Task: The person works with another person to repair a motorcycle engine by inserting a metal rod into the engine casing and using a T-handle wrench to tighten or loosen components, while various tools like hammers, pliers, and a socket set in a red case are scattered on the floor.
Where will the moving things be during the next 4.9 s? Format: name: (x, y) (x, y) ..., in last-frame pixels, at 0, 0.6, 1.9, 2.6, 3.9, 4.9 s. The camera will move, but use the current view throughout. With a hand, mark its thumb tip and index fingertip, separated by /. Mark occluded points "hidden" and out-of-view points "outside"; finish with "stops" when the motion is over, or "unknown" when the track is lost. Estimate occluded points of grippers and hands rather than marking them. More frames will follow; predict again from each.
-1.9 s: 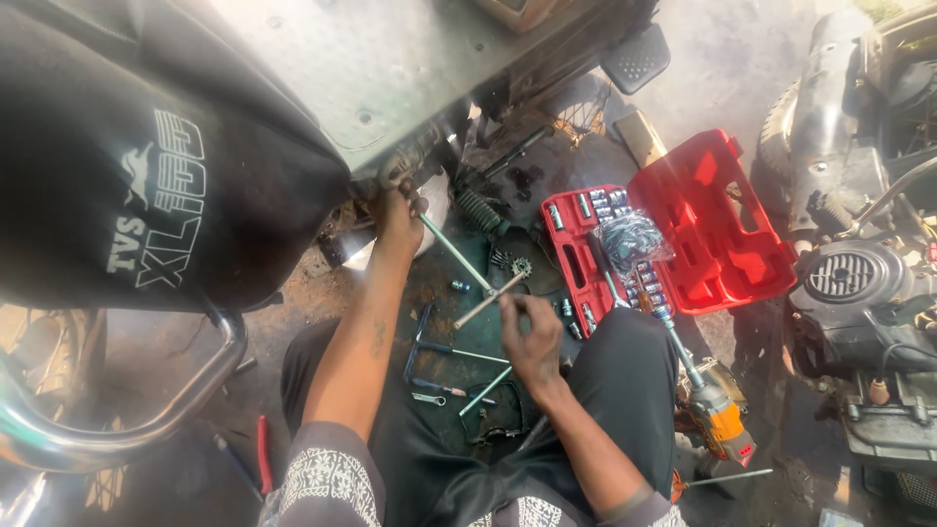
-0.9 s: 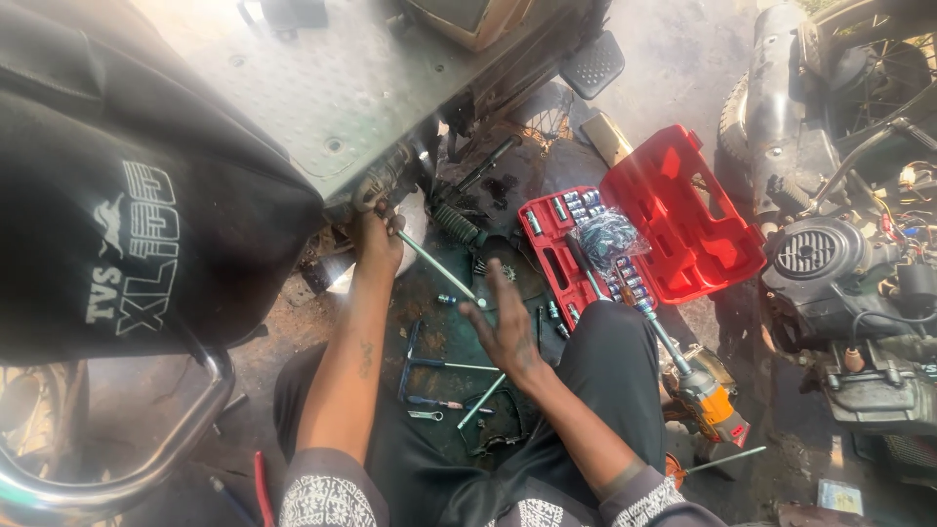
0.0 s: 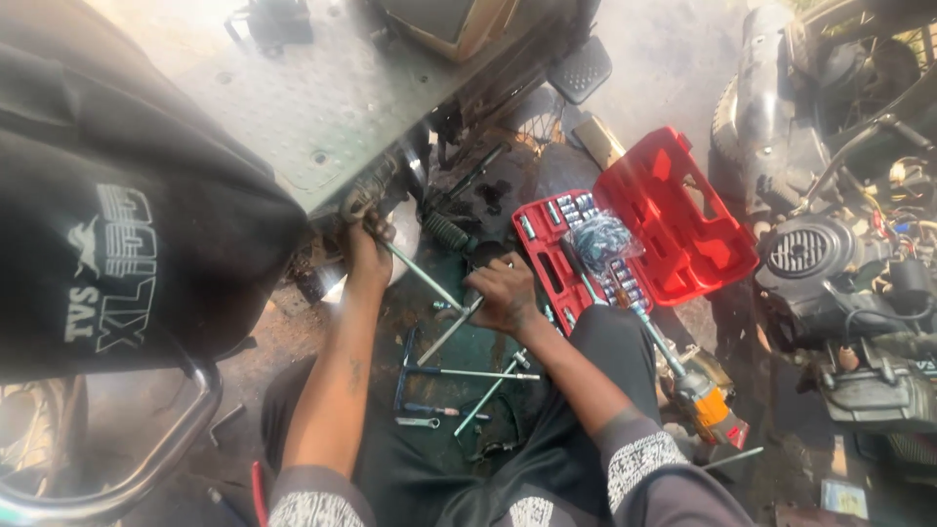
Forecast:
long silver T-handle socket wrench: (432, 284) (446, 269) (437, 265) (425, 268) (476, 269) (468, 268)
left hand: (356, 206)/(367, 211) (428, 278)/(420, 253) (585, 269)/(553, 245) (491, 216)/(486, 213) (386, 209)/(396, 218) (420, 232)/(398, 208)
right hand: (445, 315)/(475, 289) (462, 301)/(487, 271) (469, 302)/(455, 292) (467, 302)/(457, 297) (504, 294)/(498, 284) (477, 276)/(478, 261)

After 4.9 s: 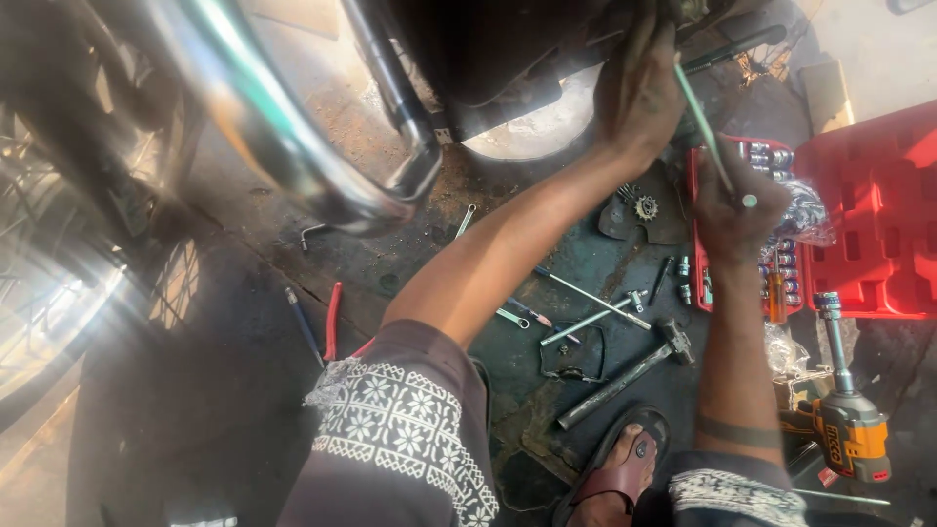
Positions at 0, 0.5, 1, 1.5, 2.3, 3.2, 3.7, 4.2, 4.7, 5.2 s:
long silver T-handle socket wrench: (706, 132) (696, 118) (706, 143) (711, 141) (706, 151) (700, 156) (689, 151) (688, 145) (689, 141) (674, 138)
left hand: (669, 52)/outside (668, 46)/(636, 12) (666, 32)/(652, 47) (672, 51)/(648, 34) (664, 31)/(633, 12) (648, 35)/(629, 22) (641, 27)/(625, 19) (642, 24)/(627, 24) (635, 21)/(622, 21) (635, 18)/(631, 22)
right hand: (704, 153)/(722, 129) (723, 143)/(712, 160) (762, 179)/(825, 154) (749, 192)/(751, 203) (744, 209)/(767, 197) (738, 200)/(736, 212) (763, 195)/(765, 194) (741, 204)/(781, 186) (732, 202)/(756, 198) (725, 191)/(743, 181)

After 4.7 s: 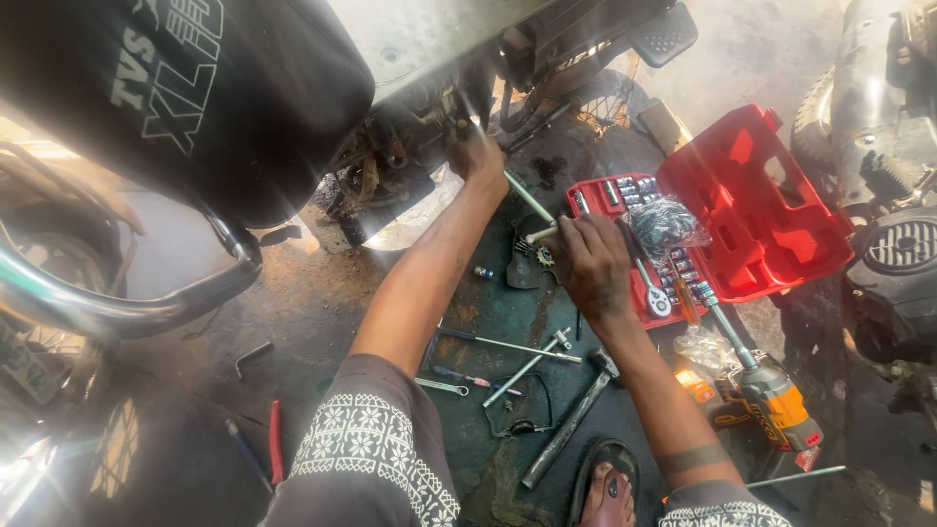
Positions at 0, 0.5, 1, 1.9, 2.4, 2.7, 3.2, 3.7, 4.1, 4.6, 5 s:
left hand: (455, 119)/(451, 119) (455, 117)/(458, 118) (459, 117)/(458, 115) (452, 117)/(459, 117) (482, 156)/(465, 152) (459, 165)/(447, 147) (465, 108)/(471, 107) (457, 115)/(467, 117) (454, 117)/(466, 121) (455, 117)/(471, 106) (465, 144)/(453, 142)
right hand: (553, 231)/(570, 222) (558, 221)/(564, 210) (538, 224)/(557, 219) (563, 226)/(570, 211) (568, 228)/(570, 241) (583, 224)/(589, 224) (582, 224)/(590, 223) (571, 222)/(578, 224) (572, 215)/(568, 232) (577, 210)/(573, 219) (566, 216)/(563, 225)

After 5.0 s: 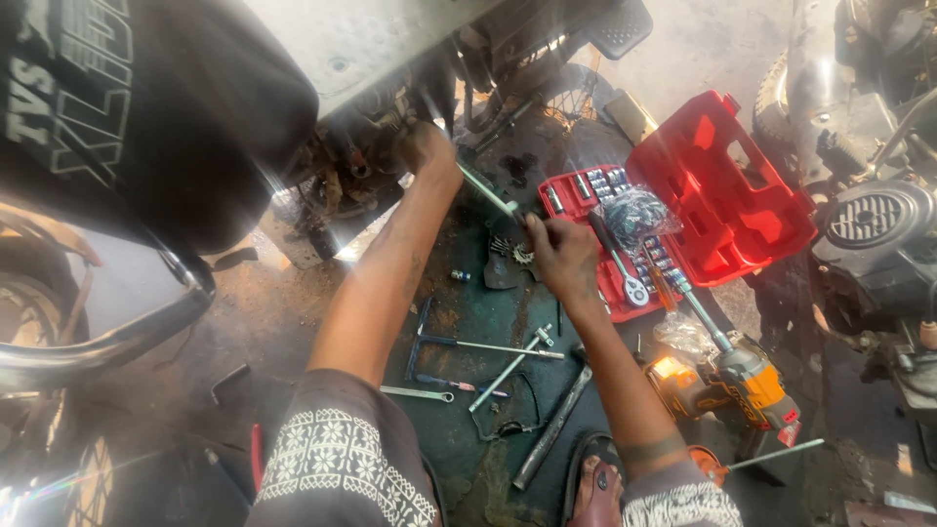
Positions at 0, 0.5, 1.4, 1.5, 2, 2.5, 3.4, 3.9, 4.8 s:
long silver T-handle socket wrench: (480, 187) (486, 190) (484, 196) (482, 193) (491, 193) (481, 182) (471, 189) (523, 180) (517, 143)
left hand: (431, 150)/(419, 150) (419, 121)/(426, 127) (410, 126)/(422, 126) (407, 126)/(420, 124) (433, 129)/(443, 125) (540, 276)/(498, 189) (635, 185)/(648, 127) (451, 135)/(449, 79) (472, 119)/(446, 79)
right hand: (528, 214)/(528, 223) (518, 227)/(536, 215) (518, 224)/(520, 226) (526, 223)/(528, 218) (516, 234)/(521, 209) (520, 212)/(527, 181) (505, 224)/(503, 220) (563, 205)/(560, 203) (544, 166)/(537, 148)

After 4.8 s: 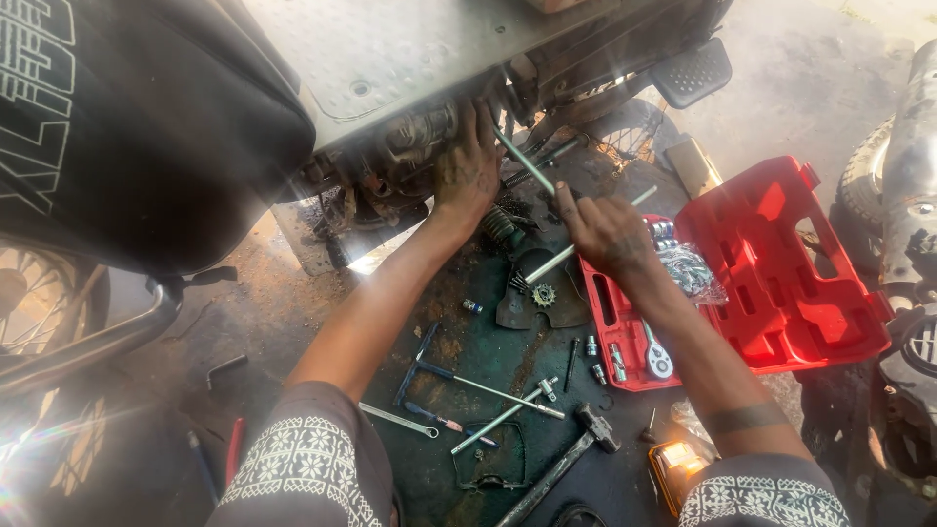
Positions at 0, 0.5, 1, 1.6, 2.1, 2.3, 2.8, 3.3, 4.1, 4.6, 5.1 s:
long silver T-handle socket wrench: (539, 177) (520, 171) (525, 180) (572, 192) (566, 158) (572, 148) (572, 142) (570, 151) (564, 176) stops
left hand: (497, 143)/(473, 97) (596, 297)/(607, 221) (589, 283)/(615, 212) (549, 173)/(569, 169) (590, 197)/(608, 159) (632, 245)/(648, 188) (649, 216)/(654, 170) (585, 184)/(609, 165) (569, 186)/(582, 180) (646, 238)/(649, 230) (649, 231)/(636, 226)
right hand: (563, 207)/(559, 187) (562, 249)/(558, 240) (565, 244)/(562, 221) (587, 217)/(588, 191) (588, 195)/(594, 180) (599, 189)/(608, 181) (620, 182)/(619, 177) (600, 189)/(608, 173) (593, 217)/(600, 205) (601, 217)/(596, 210) (595, 217)/(591, 209)

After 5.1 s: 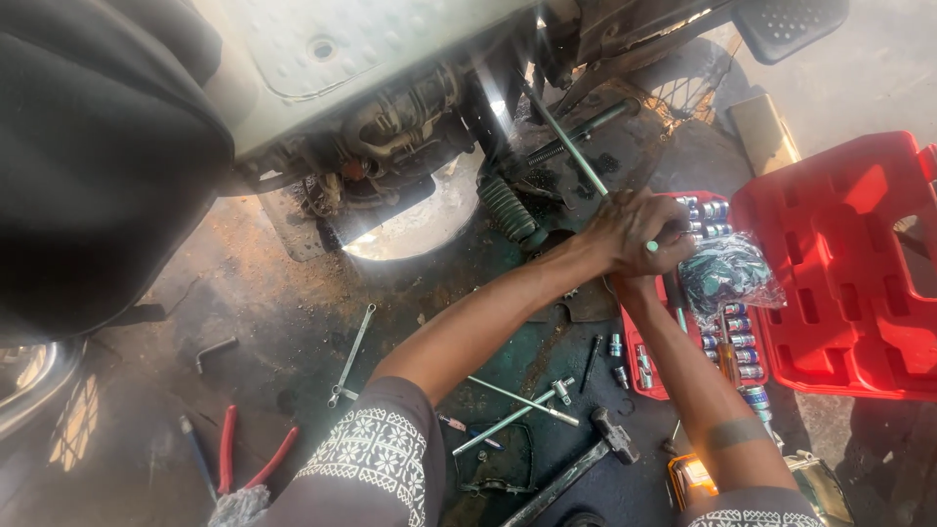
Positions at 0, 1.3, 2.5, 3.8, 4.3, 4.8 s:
long silver T-handle socket wrench: (584, 164) (537, 192) (573, 245) (404, 269) (392, 259) (406, 261)
left hand: (687, 245)/(672, 235) (567, 265)/(613, 218) (543, 297)/(541, 269) (366, 190)/(366, 171) (451, 382)/(466, 342) (460, 385)/(482, 333)
right hand: (622, 218)/(620, 207) (582, 256)/(580, 244) (627, 316)/(613, 321) (422, 323)/(428, 304) (445, 326)/(452, 304) (448, 312)/(461, 312)

